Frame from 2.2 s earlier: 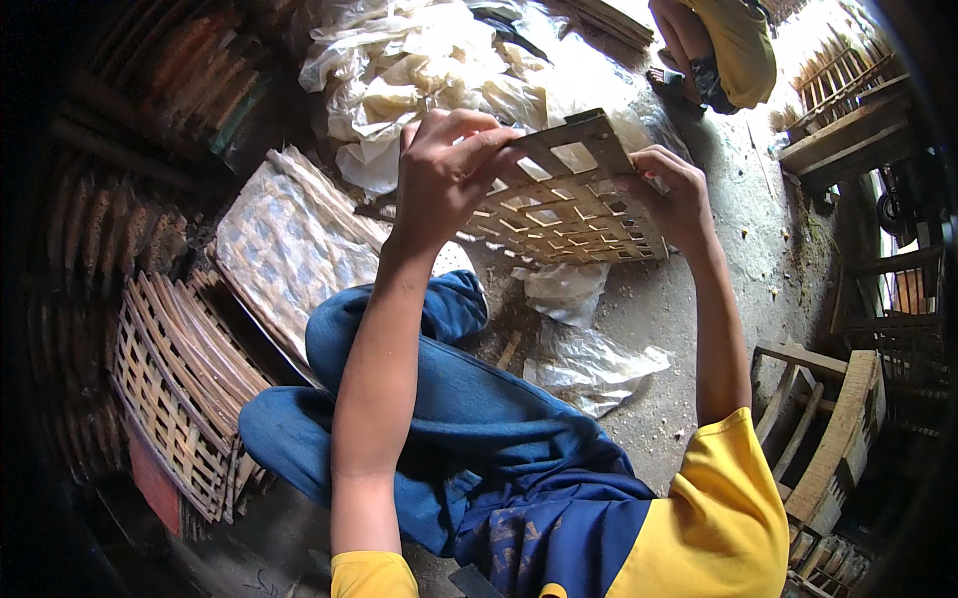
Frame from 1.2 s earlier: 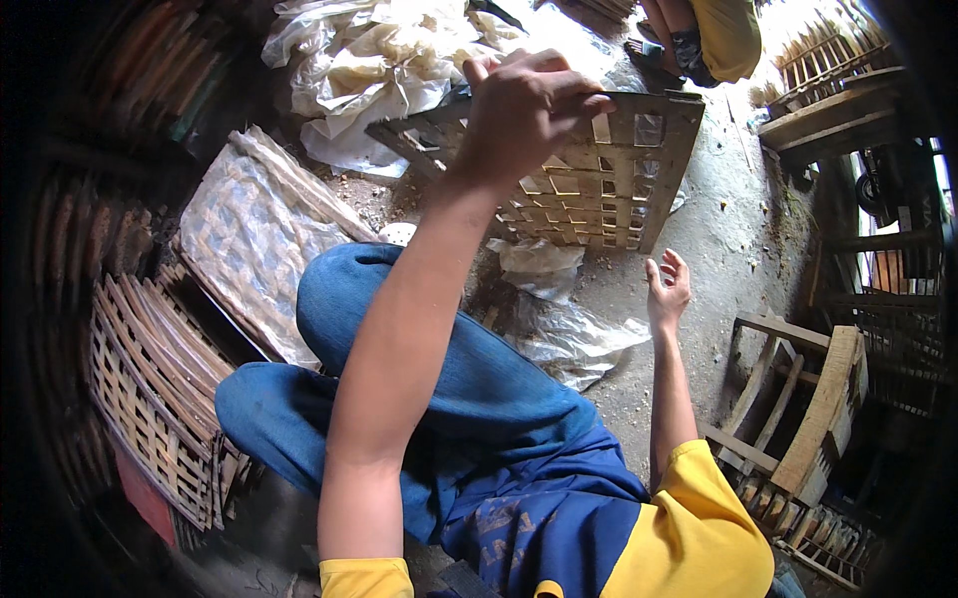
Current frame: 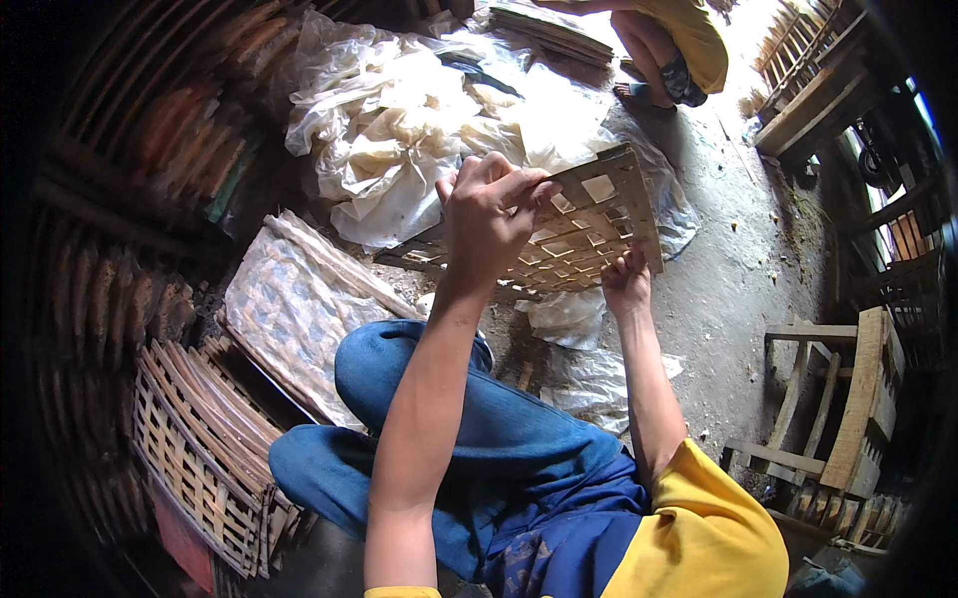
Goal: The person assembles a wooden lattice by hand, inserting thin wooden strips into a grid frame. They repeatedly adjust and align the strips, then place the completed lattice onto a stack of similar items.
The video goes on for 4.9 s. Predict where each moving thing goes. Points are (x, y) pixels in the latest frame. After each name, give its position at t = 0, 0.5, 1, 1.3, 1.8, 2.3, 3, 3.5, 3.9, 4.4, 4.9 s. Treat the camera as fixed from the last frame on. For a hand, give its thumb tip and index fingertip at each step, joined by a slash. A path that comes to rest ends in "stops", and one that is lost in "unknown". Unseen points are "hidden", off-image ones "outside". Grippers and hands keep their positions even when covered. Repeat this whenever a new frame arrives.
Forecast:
left hand: (551, 189)/(542, 177) (543, 167)/(528, 157) (529, 172)/(517, 167) (535, 176)/(523, 169) (532, 173)/(519, 165) (518, 167)/(505, 163) (531, 179)/(518, 173) (530, 180)/(519, 172) (528, 174)/(515, 167) (518, 169)/(504, 165) (522, 179)/(509, 172)
right hand: (641, 240)/(633, 245) (657, 276)/(647, 285) (620, 258)/(613, 254) (628, 211)/(610, 208) (629, 215)/(620, 216) (636, 312)/(642, 308) (632, 225)/(624, 228) (627, 217)/(620, 228) (621, 211)/(615, 213) (648, 332)/(654, 333) (632, 233)/(623, 233)

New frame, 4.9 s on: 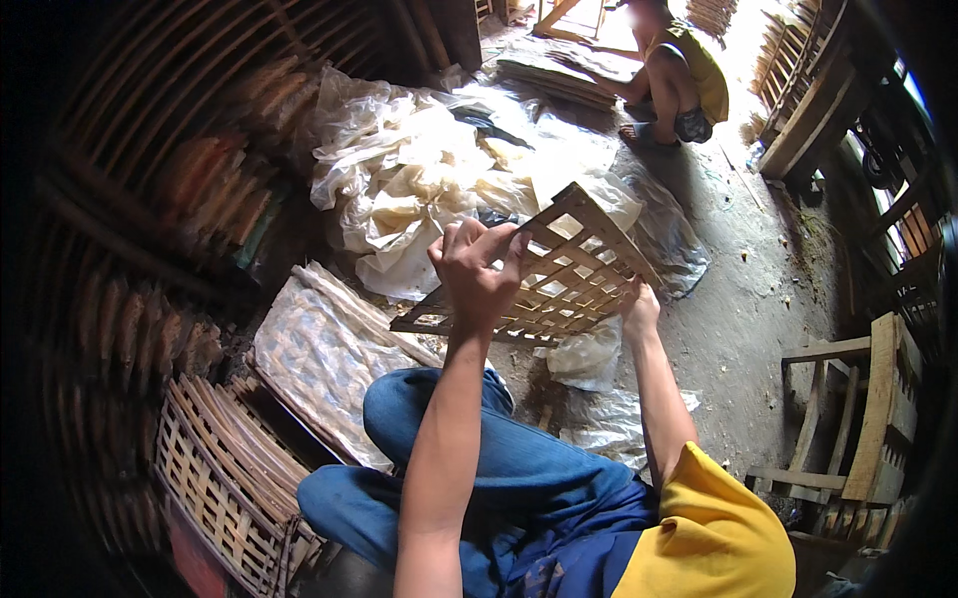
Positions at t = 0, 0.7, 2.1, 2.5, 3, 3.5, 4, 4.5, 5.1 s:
woven wooden lattice panel: (545, 280) (543, 282) (514, 276) (530, 267) (509, 270) (513, 265) (526, 257) stops
left hand: (527, 237)/(515, 231) (523, 242)/(511, 238) (483, 226)/(474, 222) (506, 219)/(495, 210) (475, 234)/(472, 218) (468, 238)/(473, 217) (472, 240)/(480, 216) (486, 237)/(495, 207) (470, 240)/(479, 208)
right hand: (640, 275)/(632, 275) (639, 275)/(629, 280) (506, 360)/(507, 336) (514, 342)/(511, 337) (595, 378)/(597, 378) (593, 347)/(598, 339) (491, 328)/(504, 270) (497, 324)/(520, 267) (487, 315)/(508, 269)

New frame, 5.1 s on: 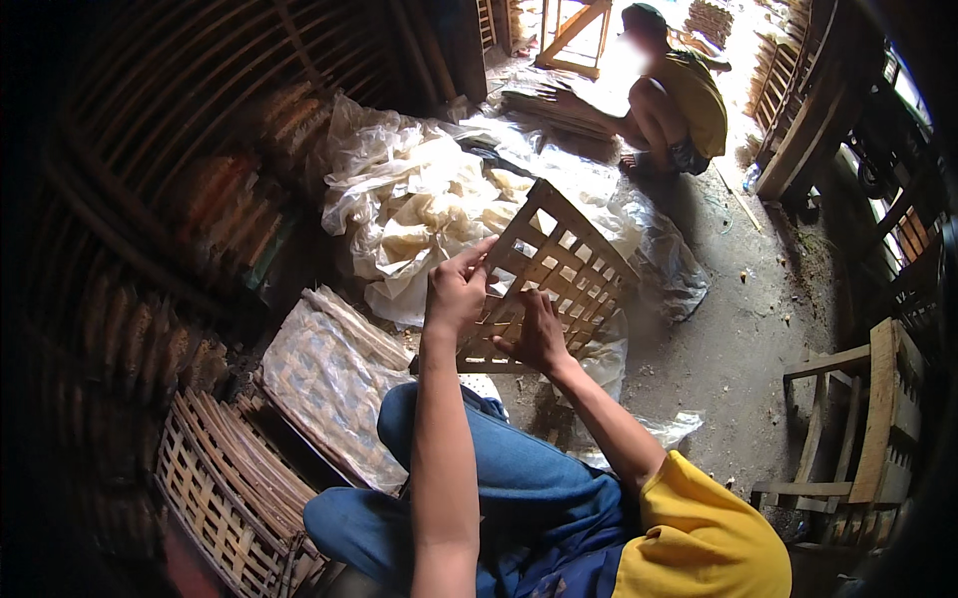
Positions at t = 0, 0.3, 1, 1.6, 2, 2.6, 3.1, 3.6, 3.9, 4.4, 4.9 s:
woven wooden lattice panel: (542, 284) (541, 286) (538, 282) (541, 280) (539, 278) (548, 277) (540, 276) (527, 282) (520, 284) (528, 279) (546, 276)
left hand: (483, 267)/(492, 237) (487, 267)/(495, 239) (507, 253)/(510, 226) (505, 255)/(509, 228) (496, 249)/(499, 228) (503, 251)/(509, 228) (503, 238)/(500, 224) (476, 249)/(473, 235) (469, 255)/(466, 241) (486, 248)/(484, 234) (508, 239)/(507, 228)
right hand: (496, 340)/(517, 296) (497, 340)/(519, 293) (502, 326)/(526, 286) (503, 324)/(525, 285) (493, 334)/(515, 288) (495, 329)/(518, 289) (498, 332)/(520, 283) (485, 339)/(498, 294) (484, 346)/(492, 304) (607, 441)/(615, 440) (533, 343)/(541, 298)

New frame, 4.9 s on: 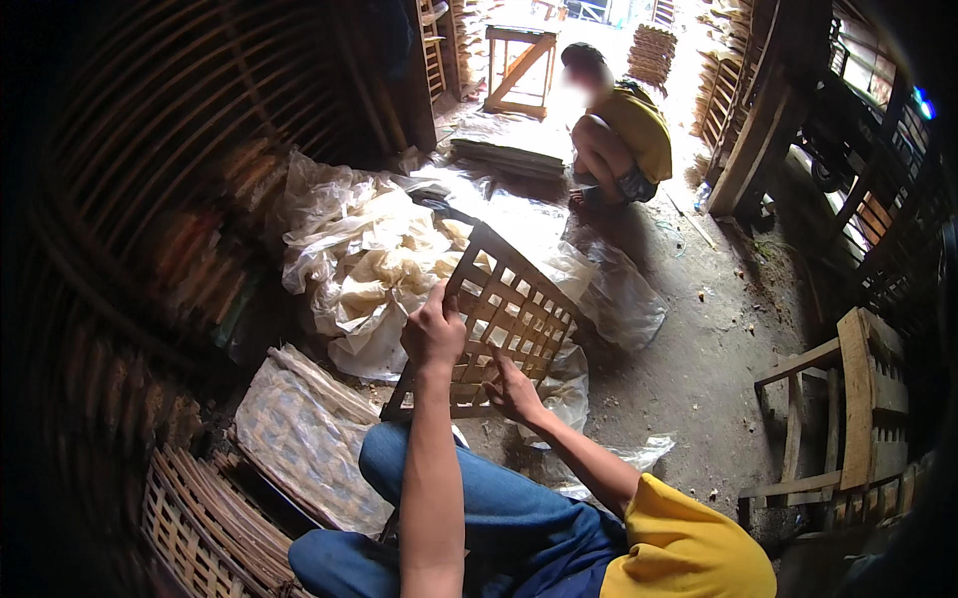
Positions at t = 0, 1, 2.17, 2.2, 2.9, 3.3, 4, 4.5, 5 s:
woven wooden lattice panel: (491, 326) (487, 341) (478, 345) (478, 343) (476, 334) (474, 339) (484, 332) (493, 323) (493, 329)
left hand: (451, 295)/(450, 284) (431, 302)/(430, 287) (445, 322)/(438, 306) (445, 321)/(438, 305) (445, 316)/(440, 297) (437, 323)/(429, 299) (455, 310)/(452, 285) (475, 302)/(466, 278) (471, 304)/(463, 289)
right hand: (490, 390)/(493, 345) (832, 368)/(850, 362) (515, 509)/(502, 492) (508, 514)/(495, 487) (502, 506)/(481, 477) (461, 342)/(489, 292) (568, 426)/(590, 408) (465, 334)/(494, 296) (563, 451)/(576, 423)

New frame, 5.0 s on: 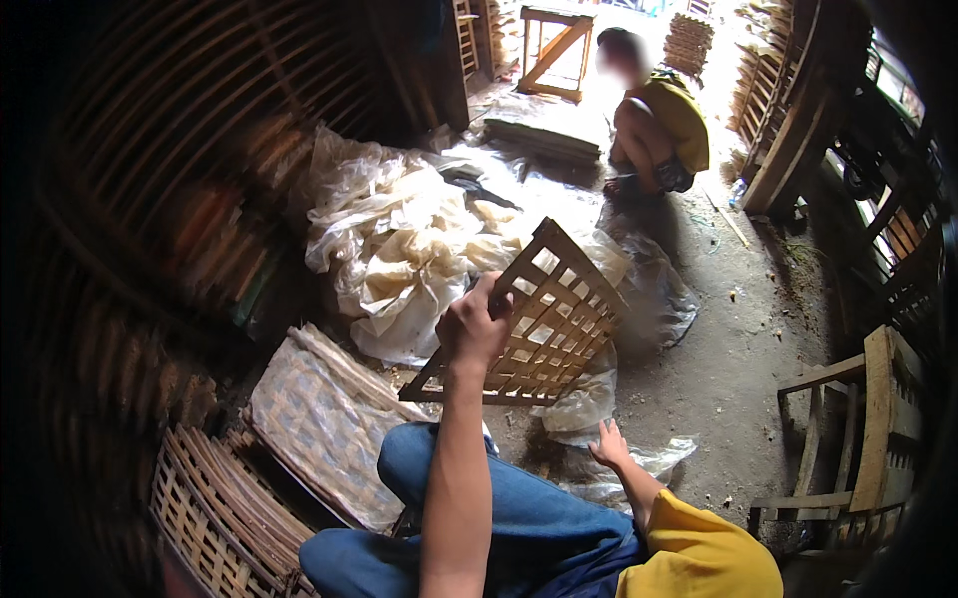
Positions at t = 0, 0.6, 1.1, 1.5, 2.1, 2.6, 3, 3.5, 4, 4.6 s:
left hand: (508, 292)/(499, 276) (503, 295)/(489, 282) (493, 301)/(480, 291) (497, 295)/(481, 292) (508, 289)/(492, 286) stops
right hand: (584, 445)/(600, 417) (497, 333)/(522, 295) (555, 498)/(548, 498) (531, 518)/(523, 465) (531, 516)/(520, 456) (531, 517)/(519, 457) unknown

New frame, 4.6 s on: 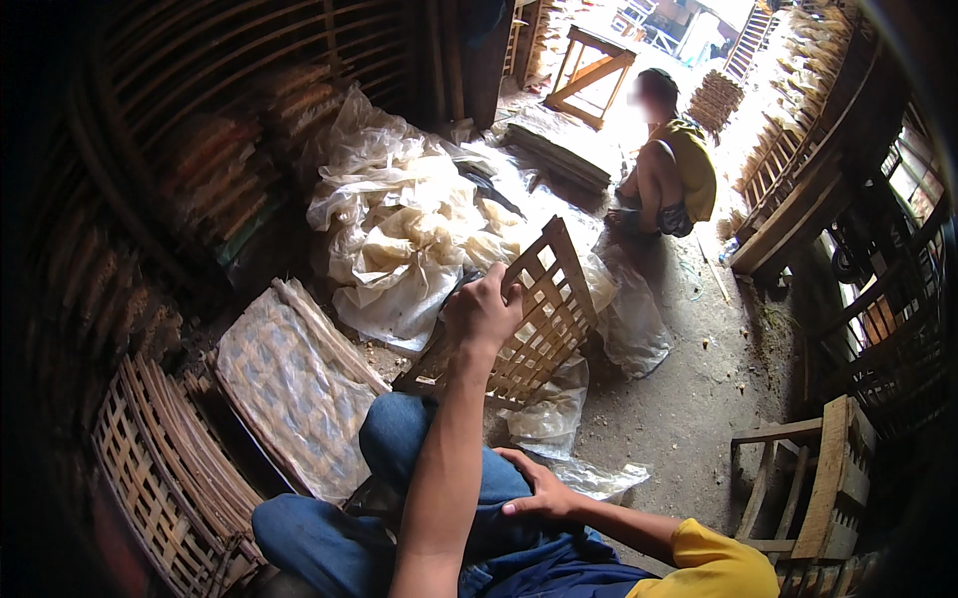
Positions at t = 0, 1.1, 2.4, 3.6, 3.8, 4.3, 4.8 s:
woven wooden lattice panel: (519, 318) (537, 333) (497, 327) (486, 379) stops
left hand: (516, 286)/(502, 278) (549, 289)/(532, 290) (478, 288)/(473, 302) (457, 318)/(457, 334) (456, 316)/(451, 332) stops
right hand: (500, 511)/(491, 452) (501, 511)/(491, 451) (561, 315)/(581, 289) (463, 381)/(465, 362) (459, 375)/(458, 364) (462, 361)/(462, 360) (457, 356)/(462, 370)

